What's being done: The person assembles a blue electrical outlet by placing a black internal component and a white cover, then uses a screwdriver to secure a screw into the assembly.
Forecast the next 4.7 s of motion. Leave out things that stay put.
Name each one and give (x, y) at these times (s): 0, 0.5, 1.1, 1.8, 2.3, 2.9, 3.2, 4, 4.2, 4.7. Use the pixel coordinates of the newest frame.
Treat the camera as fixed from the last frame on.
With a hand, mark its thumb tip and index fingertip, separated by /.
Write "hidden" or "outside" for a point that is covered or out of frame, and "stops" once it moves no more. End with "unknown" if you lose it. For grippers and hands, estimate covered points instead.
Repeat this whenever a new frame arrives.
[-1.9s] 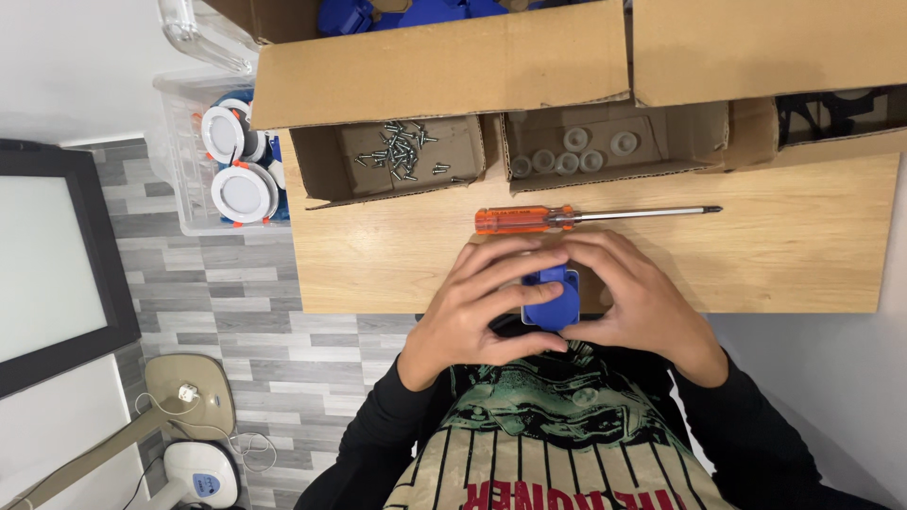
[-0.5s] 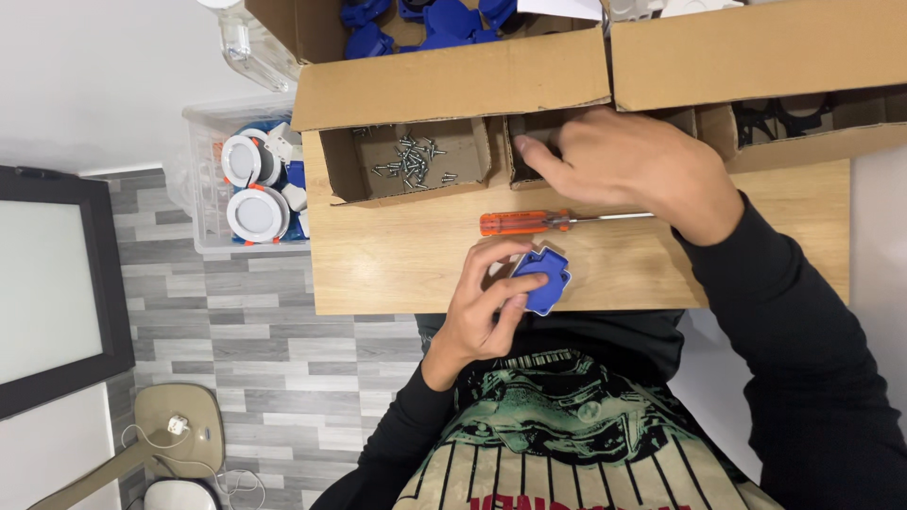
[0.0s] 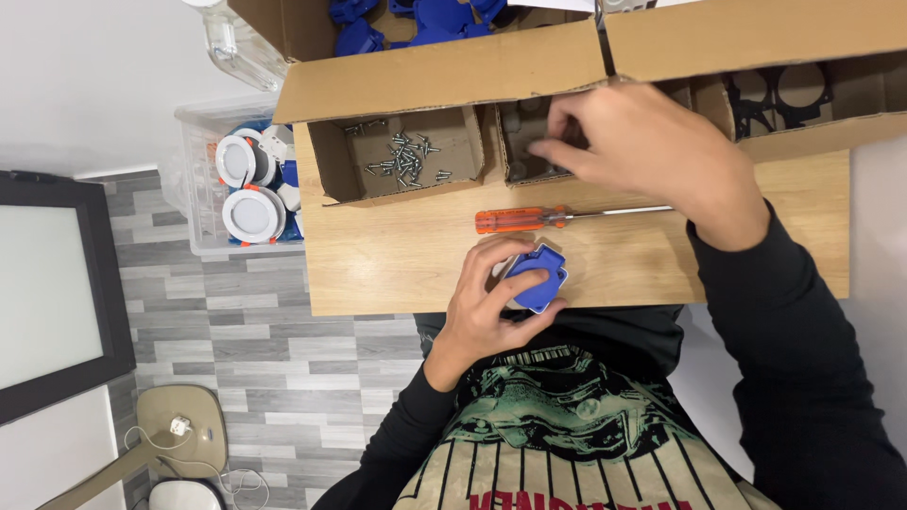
blue and white electrical outlet: (534, 278) (521, 271) (526, 276) (541, 289) (538, 288) (535, 322) (544, 288) (539, 268) stops
orange-handled screwdriver: (554, 217) (554, 217) (554, 217) (554, 217) (554, 217) (563, 235) (711, 237) (482, 138) (481, 136) (547, 161)
white round grommet: hidden (640, 213) (571, 265) (579, 277) hidden hidden hidden hidden hidden hidden
left hand: (565, 300)/(543, 273) (526, 293)/(528, 272) (540, 295)/(530, 264) (549, 306)/(553, 299) (540, 302)/(550, 309) (541, 338)/(539, 316) (553, 310)/(545, 276) (546, 285)/(540, 255) (550, 288)/(540, 254) (558, 299)/(542, 259)
right hand: (538, 148)/(569, 149) (634, 228)/(633, 206) (574, 274)/(568, 259) (577, 287)/(578, 272) (579, 265)/(569, 258) (565, 259)/(547, 218) (722, 253)/(723, 200) (502, 158)/(520, 125) (503, 158)/(524, 124) (580, 177)/(654, 167)

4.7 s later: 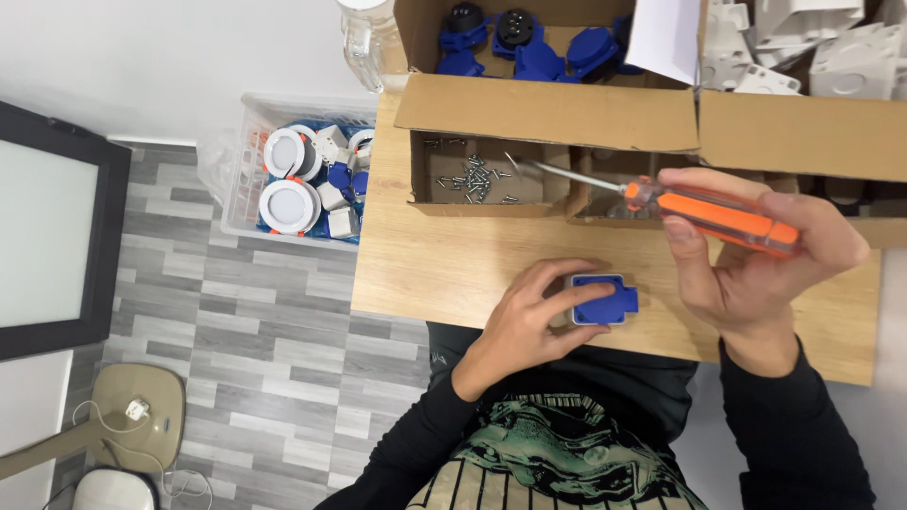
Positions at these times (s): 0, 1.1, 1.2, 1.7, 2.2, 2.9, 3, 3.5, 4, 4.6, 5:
blue and white electrical outlet: (599, 299) (601, 306) (601, 306) (601, 306) (601, 306) (598, 315) (598, 316) (601, 319) stops
orange-handled screwdriver: (642, 195) (768, 299) (769, 297) (781, 299) (818, 323) (756, 326) (747, 326) (715, 311) (719, 327) stops
small metal screw: (512, 162) (551, 264) (554, 263) (563, 270) (602, 308) (651, 333) (651, 332) (644, 328) (658, 330) (652, 325) (660, 327)
left hand: (609, 329)/(606, 287) (552, 270)/(555, 248) (555, 269)/(557, 251) (563, 275)/(566, 267) (604, 315)/(604, 304) (598, 334)/(624, 314) (598, 336)/(626, 313) (621, 348)/(629, 314) (623, 359)/(628, 311) stops
right hand: (680, 212)/(764, 211) (856, 328)/(822, 297) (860, 327)/(822, 300) (880, 329)/(841, 285) outside/(868, 275) (816, 345)/outside (808, 351)/(897, 285) (711, 336)/(796, 253) (741, 347)/(787, 291) (692, 353)/(791, 300) (728, 378)/(788, 310)

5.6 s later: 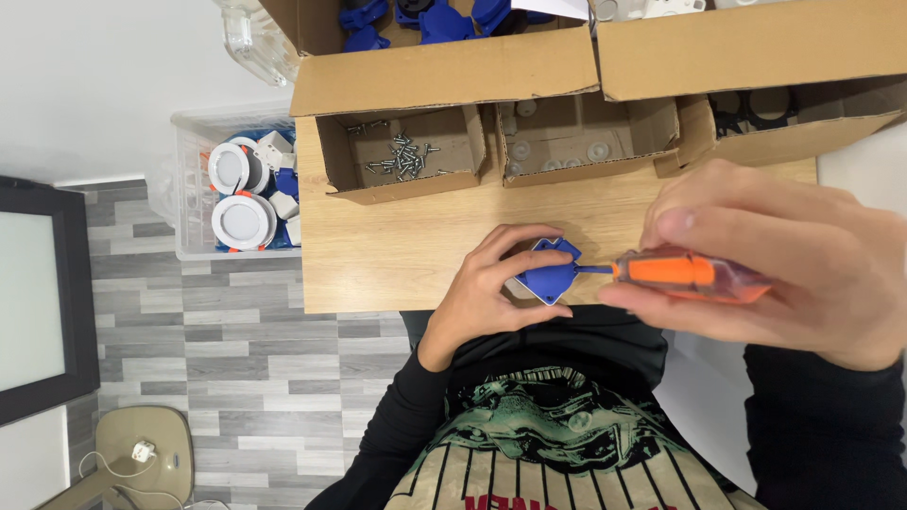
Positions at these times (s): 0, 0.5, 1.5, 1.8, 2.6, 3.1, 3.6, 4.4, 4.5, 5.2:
orange-handled screwdriver: (626, 268) (640, 265) (636, 285) (631, 265) (622, 247) (650, 252) (639, 163) (494, 132) (524, 123) (693, 214)
small metal screw: (575, 269) (575, 267) (575, 267) (573, 267) (568, 247) hidden hidden hidden hidden hidden
small metal screw: hidden hidden hidden hidden hidden hidden hidden hidden (395, 118) (468, 213)
left hand: (574, 314)/(570, 258) (575, 315)/(570, 258) (574, 313)/(569, 257) (575, 313)/(570, 257) (577, 308)/(564, 244) (576, 310)/(561, 247) (570, 307)/(562, 241) (570, 295)/(556, 229) (572, 312)/(549, 230) (462, 248)/(442, 209)
right hand: (609, 304)/(667, 254) (702, 297)/(675, 224) (685, 287)/(618, 279) (628, 313)/(662, 253) (636, 318)/(662, 238) (655, 283)/(682, 237) (723, 168)/(737, 108) (534, 152)/(550, 121) (580, 139)/(622, 94) (807, 251)/(800, 178)

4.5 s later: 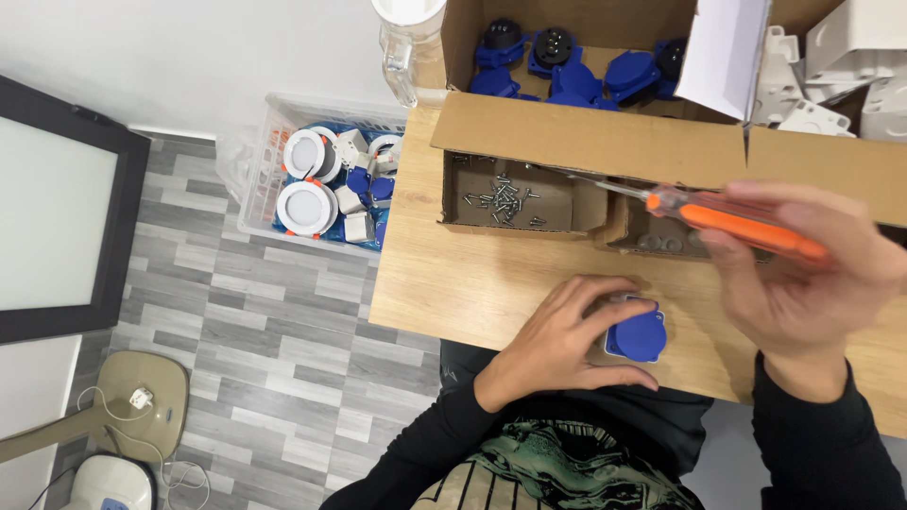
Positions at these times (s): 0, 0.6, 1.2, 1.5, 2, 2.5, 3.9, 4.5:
blue and white electrical outlet: (636, 330) (631, 343) (631, 343) (631, 343) (633, 347) (637, 357) (635, 371) (635, 366)
orange-handled screwdriver: (663, 203) (795, 322) (804, 370) (833, 395) (859, 436) (815, 444) (813, 417) (818, 486)
small metal screw: (530, 166) (554, 261) (575, 317) (612, 353) (699, 429) (711, 453) (703, 458) outside
left hand: (651, 390)/(649, 304) (567, 305)/(557, 263) (581, 319)/(586, 308) (612, 346)/(617, 337) (615, 372)/(662, 331) (642, 389)/(664, 331) (649, 414)/(658, 348) (646, 405)/(670, 355)
right hand: (717, 232)/(785, 206) outside outside outside outside (868, 453)/outside (726, 374)/(897, 346) (808, 464)/(883, 419)

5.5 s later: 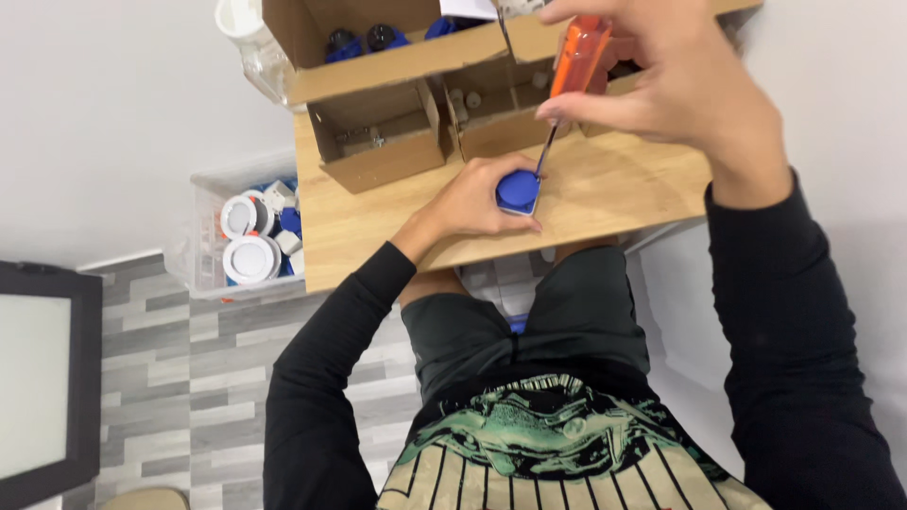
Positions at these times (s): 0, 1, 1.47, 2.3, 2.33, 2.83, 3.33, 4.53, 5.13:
blue and white electrical outlet: (517, 193) (532, 168) (532, 172) (534, 171) (534, 172) (532, 168) (537, 171) (536, 170) (539, 179)
orange-handled screwdriver: (561, 102) (566, 64) (567, 54) (569, 35) (568, 36) (564, 92) (564, 64) (552, 81) (412, 82)
small metal screw: (539, 177) (542, 89) hidden hidden hidden hidden hidden hidden hidden
left hand: (541, 231)/(541, 177) (556, 201)/(556, 147) (552, 197)/(558, 139) (554, 201)/(555, 154) (554, 201)/(552, 157) (553, 200)/(554, 146) (557, 197)/(555, 145) (558, 191)/(555, 153) (557, 192)/(541, 151)
right hand: (539, 117)/(540, 22) (557, 79)/(569, 32) (605, 72)/(529, 2) (621, 40)/(535, 3) (618, 42)/(535, 2) (565, 116)/(580, 92) (576, 101)/(550, 18) (568, 106)/(542, 65) (428, 110)/(423, 70)

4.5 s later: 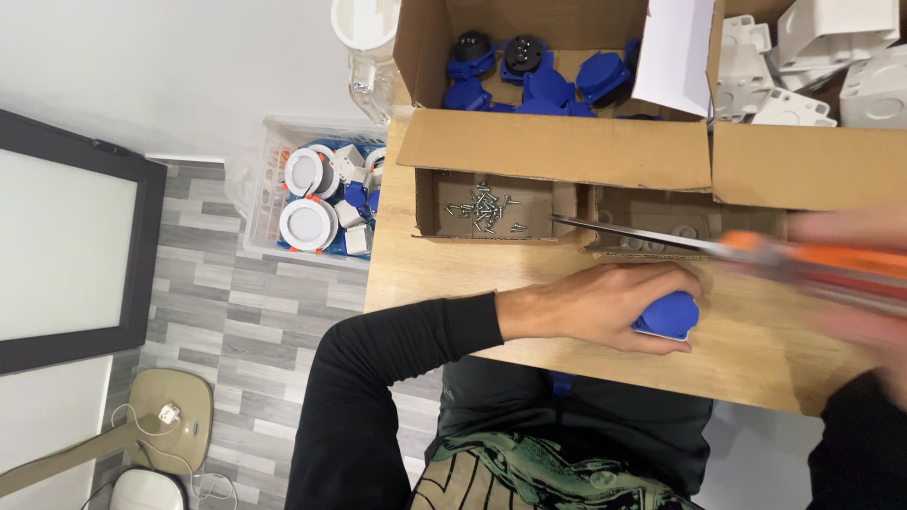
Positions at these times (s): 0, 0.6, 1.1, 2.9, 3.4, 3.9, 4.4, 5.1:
blue and white electrical outlet: (666, 316) (662, 318) (666, 313) (743, 375) (743, 375) (681, 322) (667, 314) (651, 326)
orange-handled screwdriver: (747, 251) (559, 208) (616, 205) hidden hidden outside (874, 351) (825, 313)
small metal screw: hidden (509, 201) (508, 189) hidden (719, 211) (699, 333) (767, 347) (759, 335)
left hand: (684, 349)/(697, 303) (680, 343)/(676, 278) (693, 344)/(704, 298) (734, 238)/(741, 190) (739, 222)/(755, 201) (641, 355)/(693, 294) (594, 320)/(682, 302) (642, 372)/(663, 301)
right hand: (756, 294)/(741, 225) (566, 243)/(582, 208) (656, 239)/(669, 216) unknown

